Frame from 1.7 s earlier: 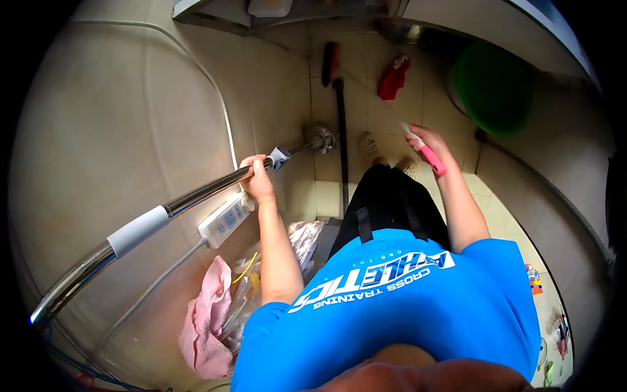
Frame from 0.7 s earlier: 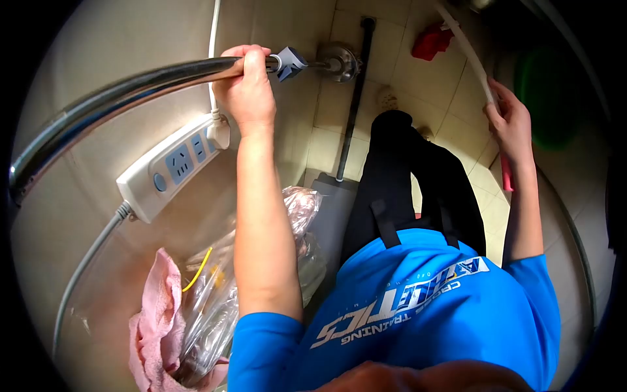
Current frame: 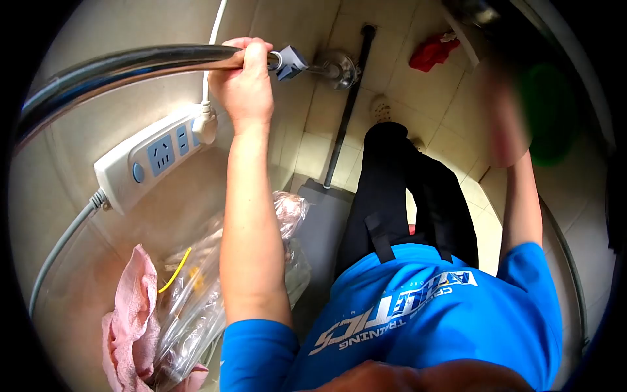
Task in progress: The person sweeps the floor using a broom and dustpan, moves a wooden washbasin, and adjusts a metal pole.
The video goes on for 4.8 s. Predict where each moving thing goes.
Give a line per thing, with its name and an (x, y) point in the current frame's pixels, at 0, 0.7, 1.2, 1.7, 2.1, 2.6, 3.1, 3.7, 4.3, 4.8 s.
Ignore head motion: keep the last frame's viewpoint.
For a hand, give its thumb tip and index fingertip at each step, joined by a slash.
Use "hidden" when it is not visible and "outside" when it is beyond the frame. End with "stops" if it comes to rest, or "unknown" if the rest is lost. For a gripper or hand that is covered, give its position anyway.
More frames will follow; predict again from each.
broom with white handle, pink grip and red head: (460, 36) (474, 61) (452, 51) (437, 15) (478, 79) (445, 42) (449, 32) (447, 49) (473, 84) (492, 138)
chrome metal pole with gray clip and round base: (286, 63) (297, 58) (298, 60) (299, 60) (298, 64) (306, 61) (303, 60) (306, 60) (301, 64) (305, 69)
left hand: (259, 43)/(263, 46) (258, 42)/(262, 45) (254, 47)/(258, 50) (255, 47)/(258, 49) (252, 50)/(258, 53) (259, 47)/(266, 51) (256, 48)/(260, 51) (259, 49)/(262, 52) (252, 48)/(252, 52) (258, 52)/(262, 55)
right hand: (480, 86)/(481, 70) (508, 144)/(510, 122) (466, 117)/(469, 101) (447, 59)/(450, 43) (504, 140)/(505, 119) (475, 84)/(464, 78) (476, 78)/(466, 77) (476, 87)/(466, 86) (494, 124)/(486, 125) (512, 205)/(505, 193)

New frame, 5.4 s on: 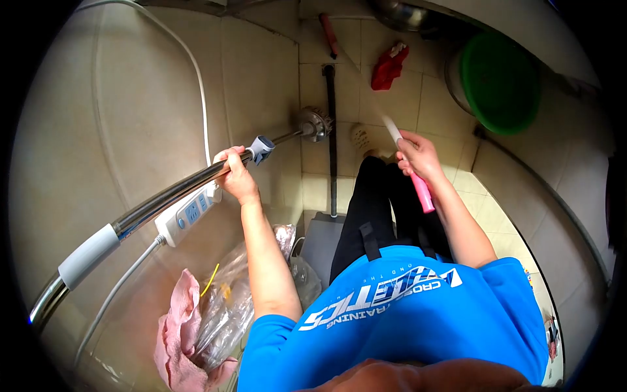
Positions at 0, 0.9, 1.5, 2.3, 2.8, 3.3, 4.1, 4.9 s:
broom with white handle, pink grip and red head: (376, 105) (440, 150) (446, 170) (439, 144) (448, 143) (449, 182) (436, 227) (425, 235)
chrome metal pole with gray clip and round base: (260, 150) (268, 148) (296, 171) (277, 160) (268, 146) (272, 148) (281, 158) (278, 135)
crumpled red cloth: (389, 67) (389, 67) (389, 67) (389, 67) (389, 67) (389, 67) (381, 144) (355, 143)
left hand: (232, 150)/(234, 151) (232, 144)/(233, 145) (243, 158)/(244, 158) (237, 151)/(238, 153) (232, 141)/(233, 144) (232, 137)/(232, 138) (234, 142)/(233, 140) (309, 208)/(294, 199)
right hand: (399, 142)/(398, 134) (463, 198)/(457, 203) (461, 206)/(454, 201) (463, 188)/(455, 185) (458, 181)/(452, 185) (448, 247)/(448, 235) (442, 283)/(442, 273) (445, 274)/(441, 268)

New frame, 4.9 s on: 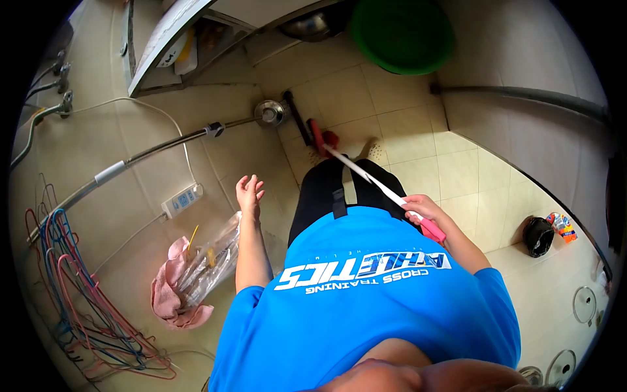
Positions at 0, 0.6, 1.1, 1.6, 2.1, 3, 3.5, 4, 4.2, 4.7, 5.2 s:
broom with white handle, pink grip and red head: (363, 173) (344, 137) (367, 146) (358, 102) (399, 167) (398, 199) (423, 202) (448, 191) (437, 185) (434, 189) (427, 207)
crumpled red cloth: (328, 142) (315, 153) stops
left hand: (254, 176)/(248, 176) (272, 186)/(269, 182) (276, 183)/(275, 178) (279, 189)/(277, 184) (287, 185)/(285, 180) (289, 189)/(286, 185) (293, 198)/(290, 193) (294, 194)/(292, 189) (294, 196)/(292, 192) (299, 194)/(296, 189) (299, 196)/(297, 191)
right hand: (404, 206)/(400, 203) (369, 159)/(367, 158) (399, 200)/(397, 193) (376, 122)/(374, 127) (415, 212)/(411, 206) (406, 241)/(405, 230) (430, 242)/(429, 234) (443, 228)/(451, 217) (431, 218)/(437, 209) (427, 228)/(431, 217) (417, 249)/(423, 240)

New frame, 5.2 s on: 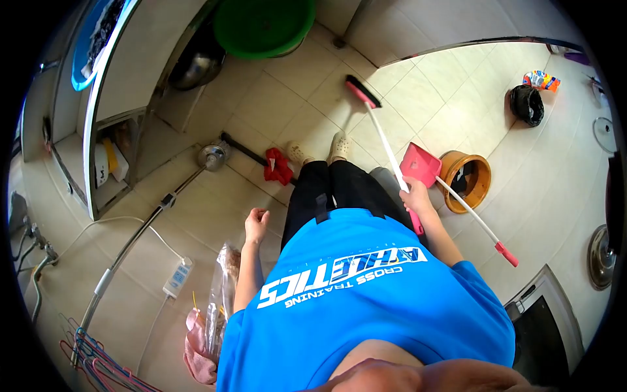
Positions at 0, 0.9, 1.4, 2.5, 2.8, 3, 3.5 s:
broom with white handle, pink grip and red head: (386, 145) (303, 164) (281, 156) (288, 168) (312, 155) (349, 150) (359, 121)
left hand: (266, 213)/(263, 211) (260, 219)/(258, 218) (260, 221)/(257, 220) (257, 224)/(255, 222) (265, 229)/(261, 228) (267, 217)/(262, 215) (251, 201)/(249, 202)
right hand: (404, 191)/(405, 179) (345, 189)/(341, 176) (321, 173)/(318, 167) (330, 181)/(326, 172) (351, 164)/(347, 159) (395, 162)/(390, 157) (411, 163)/(410, 158)

